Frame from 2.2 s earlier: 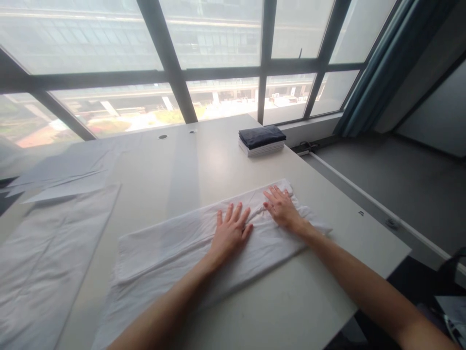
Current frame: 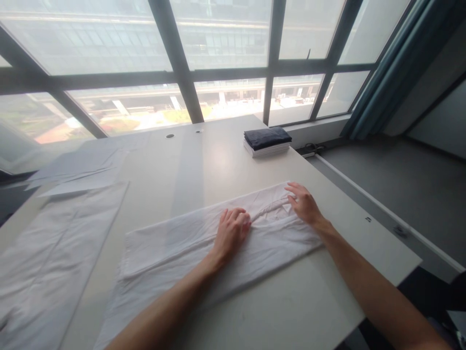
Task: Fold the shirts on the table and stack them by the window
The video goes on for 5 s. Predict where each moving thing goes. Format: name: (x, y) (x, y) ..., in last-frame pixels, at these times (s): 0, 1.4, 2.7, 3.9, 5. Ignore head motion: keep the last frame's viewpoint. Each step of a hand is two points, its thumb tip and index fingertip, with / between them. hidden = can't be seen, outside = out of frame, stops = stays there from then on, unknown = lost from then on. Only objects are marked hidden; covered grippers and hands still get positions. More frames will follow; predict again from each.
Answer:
right hand: (290, 196)/(283, 188) (277, 207)/(270, 201) (277, 206)/(271, 203) (256, 210)/(251, 199) (255, 212)/(251, 200)

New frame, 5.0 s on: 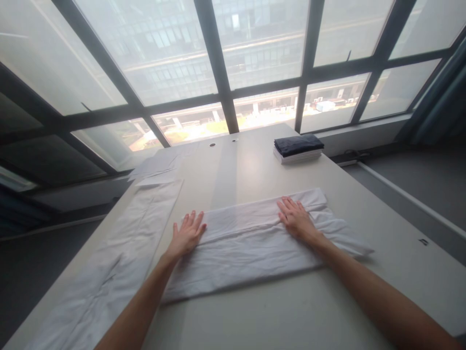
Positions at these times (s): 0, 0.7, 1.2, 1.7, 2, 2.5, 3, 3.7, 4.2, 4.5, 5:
white shirt: (251, 243) (251, 243) (251, 243) (246, 243) (243, 244) (231, 246) stops
left hand: (203, 223)/(201, 213) (280, 226)/(279, 212) unknown
right hand: (281, 213)/(278, 202) (298, 196)/(292, 190) (335, 211)/(333, 210) (329, 207)/(324, 201) (310, 206)/(310, 198) (285, 213)/(281, 210) (288, 234)/(281, 216) (279, 190)/(278, 193) (277, 198)/(275, 191) (278, 208)/(277, 197) (274, 237)/(269, 218)

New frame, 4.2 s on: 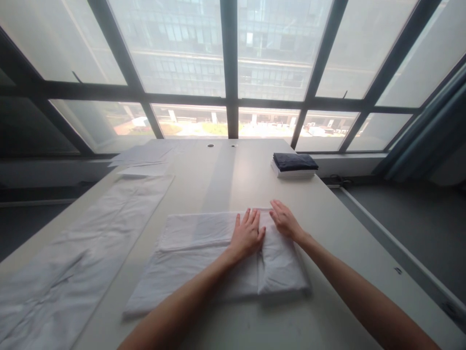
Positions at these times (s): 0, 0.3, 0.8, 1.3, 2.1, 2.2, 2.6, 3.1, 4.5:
white shirt: (220, 255) (220, 255) (220, 255) (220, 255) (220, 255) (220, 255) (220, 255) (220, 255) (223, 237)
left hand: (264, 229)/(263, 213) (261, 228)/(260, 213) (259, 227)/(257, 213) (259, 227)/(257, 212) (259, 227)/(257, 212) (259, 227)/(257, 212) (259, 228)/(258, 212) (242, 225)/(241, 212) (171, 239)/(165, 245)
right hand: (272, 211)/(269, 203) (272, 221)/(271, 210) (265, 251)/(262, 230) (294, 207)/(280, 206) (263, 262)/(265, 237) (268, 251)/(268, 231) (267, 235)/(270, 219) (268, 237)/(268, 222) (260, 225)/(260, 213)

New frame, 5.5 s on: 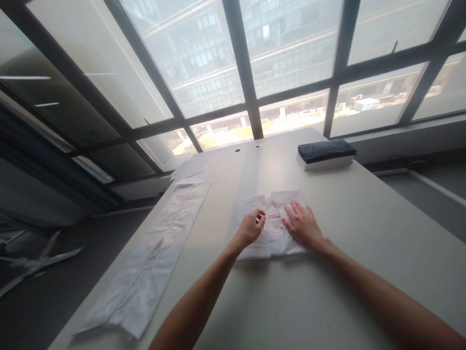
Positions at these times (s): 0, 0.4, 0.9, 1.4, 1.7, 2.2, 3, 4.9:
white shirt: (271, 226) (269, 225) (269, 225) (269, 225) (269, 225) (269, 225) (269, 225) (248, 227)
left hand: (262, 216)/(263, 214) (261, 218)/(260, 206) (268, 210)/(266, 200) (265, 209)/(265, 200) (270, 227)/(267, 214) (269, 208)/(269, 197) (283, 218)/(280, 204) (243, 195)/(257, 201)
right hand: (285, 218)/(285, 206) (284, 219)/(283, 206) (284, 220)/(283, 207) (284, 220)/(283, 207) (284, 219)/(283, 206) (283, 222)/(279, 208) (312, 203)/(311, 204) (251, 223)/(250, 215)

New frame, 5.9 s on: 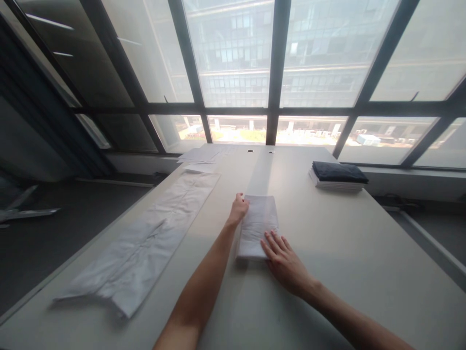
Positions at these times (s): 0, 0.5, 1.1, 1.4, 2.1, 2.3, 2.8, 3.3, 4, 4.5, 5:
white shirt: (258, 227) (258, 229) (262, 231) (276, 240) (277, 241) (278, 241) (278, 237) (308, 220) (349, 155) (340, 165) (341, 168)
left hand: (252, 200)/(246, 190) (271, 215)/(275, 204) (266, 205)/(265, 199) (264, 212)/(263, 205) (252, 210)/(250, 203) (245, 222)/(242, 222) (250, 226)/(247, 229) (276, 211)/(270, 202) (330, 159)/(327, 154) (324, 168)/(322, 163) (311, 164)/(311, 156)
right hand: (271, 259)/(259, 242) (259, 240)/(267, 220) (269, 254)/(259, 245) (293, 222)/(289, 216) (312, 245)/(311, 232) (327, 259)/(320, 256) (309, 255)/(304, 256) (346, 227)/(342, 225) (378, 159)/(372, 158) (364, 169)/(362, 165) (368, 162)/(363, 156)

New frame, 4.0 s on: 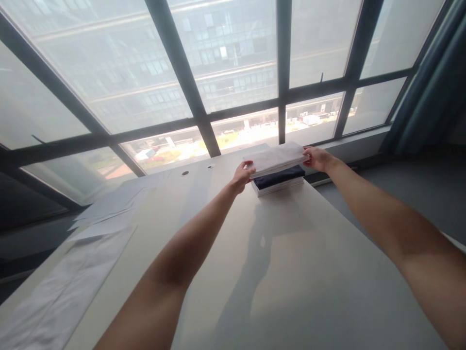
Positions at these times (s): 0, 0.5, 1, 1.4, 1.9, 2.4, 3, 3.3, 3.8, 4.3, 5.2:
white shirt: (275, 158) (276, 168) (277, 172) stops
white shirt: (55, 306) (55, 306) (55, 306) (55, 306) (55, 306) (55, 306) outside outside outside (198, 286) (201, 283)
left hand: (257, 169)/(254, 164) (260, 177)/(258, 171) (242, 180)/(241, 170) (220, 252)/(223, 239) (209, 308)/(214, 282) (206, 310)/(208, 280) outside outside outside (202, 281)/(199, 261) (187, 282)/(188, 273)
right hand: (304, 153)/(299, 154) (299, 164)/(298, 159) (297, 159)/(291, 152) (250, 242)/(241, 232) (219, 290)/(219, 268) (222, 290)/(222, 269) (224, 291)/(224, 271) (225, 291)/(225, 271) (224, 291)/(224, 271) (227, 285)/(224, 268) (211, 309)/(207, 289)

